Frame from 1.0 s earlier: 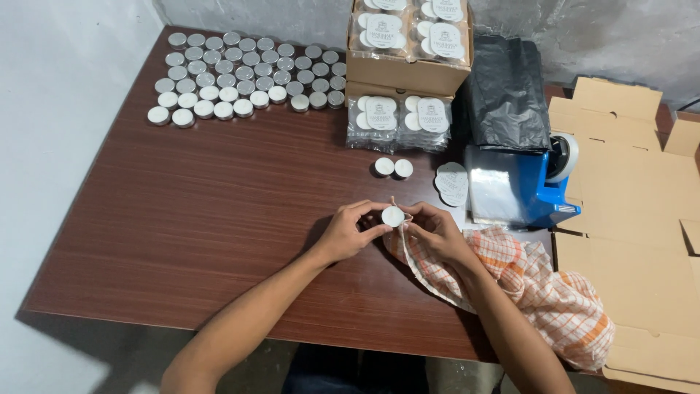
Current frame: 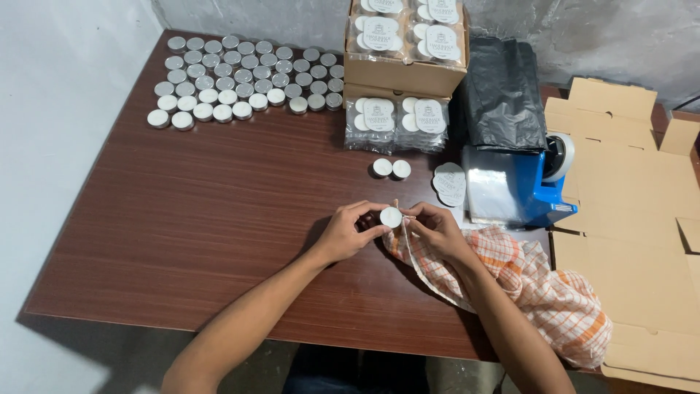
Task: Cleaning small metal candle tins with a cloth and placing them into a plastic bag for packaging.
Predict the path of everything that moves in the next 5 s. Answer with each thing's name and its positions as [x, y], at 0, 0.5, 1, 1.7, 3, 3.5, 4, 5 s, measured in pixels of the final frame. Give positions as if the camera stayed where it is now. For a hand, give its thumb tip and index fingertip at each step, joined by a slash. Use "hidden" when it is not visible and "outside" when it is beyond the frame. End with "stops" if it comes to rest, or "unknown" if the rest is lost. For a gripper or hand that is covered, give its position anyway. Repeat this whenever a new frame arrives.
white tealight candle in metal tin: [390, 218] [391, 217] [391, 214] [391, 214] [373, 190] [372, 182] stops
white tealight candle in metal tin: [183, 119] [183, 119] [183, 119] [183, 119] [183, 119] [183, 119] [183, 119] [241, 136]
left hand: [390, 227]/[391, 205] [390, 227]/[391, 205] [388, 226]/[387, 198] [388, 223]/[387, 203] [373, 204]/[367, 185] [373, 193]/[362, 179] [312, 158]/[294, 147] [250, 148]/[233, 136]
right hand: [401, 224]/[399, 214] [398, 224]/[394, 212] [403, 217]/[400, 206] [399, 222]/[394, 207] [405, 212]/[405, 206] [401, 214]/[400, 208] [398, 216]/[397, 209] [399, 212]/[394, 196]

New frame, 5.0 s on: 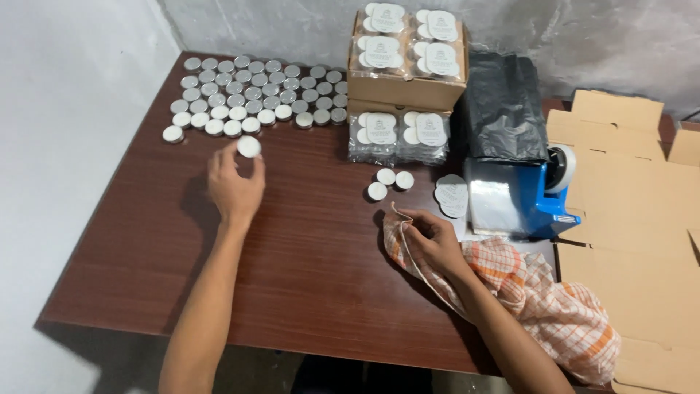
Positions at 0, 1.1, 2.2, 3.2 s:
white tealight candle in metal tin: [248, 147] [395, 218] stops
left hand: [257, 159]/[241, 147] [396, 232]/[395, 206] [394, 232]/[392, 210] [394, 233]/[392, 212]
right hand: [401, 221]/[396, 205] [400, 227]/[397, 201] [398, 231]/[397, 215] [400, 230]/[398, 219]

